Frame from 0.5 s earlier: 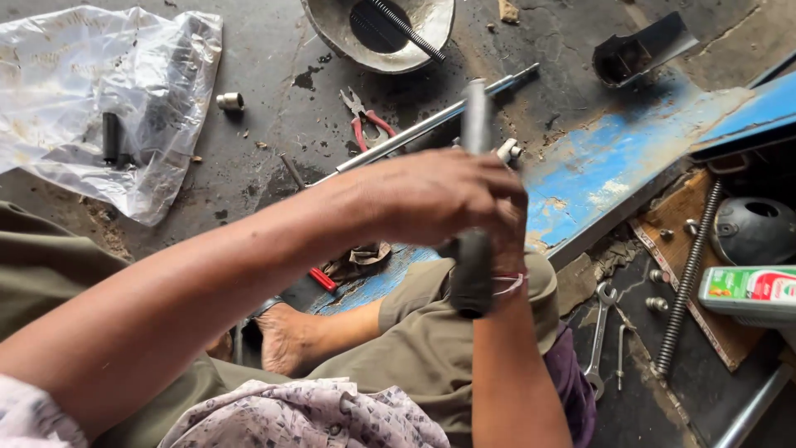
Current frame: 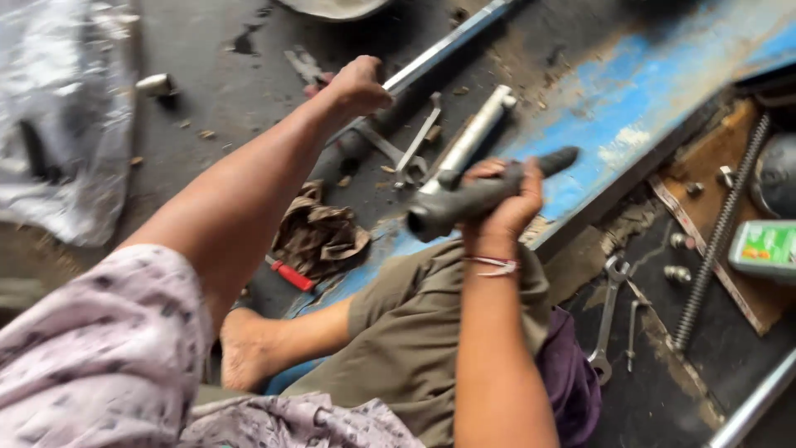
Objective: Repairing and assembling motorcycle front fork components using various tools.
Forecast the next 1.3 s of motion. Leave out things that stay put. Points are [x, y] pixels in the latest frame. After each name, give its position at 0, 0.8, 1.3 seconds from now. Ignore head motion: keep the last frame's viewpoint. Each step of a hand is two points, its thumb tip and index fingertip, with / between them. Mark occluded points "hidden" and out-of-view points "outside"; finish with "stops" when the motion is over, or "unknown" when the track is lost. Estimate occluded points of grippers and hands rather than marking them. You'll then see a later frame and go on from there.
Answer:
dark fork outer tube: [491, 192] [478, 176] [481, 184]
chrome fork inner tube: [413, 71] [402, 61] [322, 17]
left hand: [389, 99]/[382, 84] [397, 71]/[388, 60] [327, 43]/[310, 38]
right hand: [534, 159]/[510, 161] [523, 143]/[494, 140] [526, 152]/[498, 149]

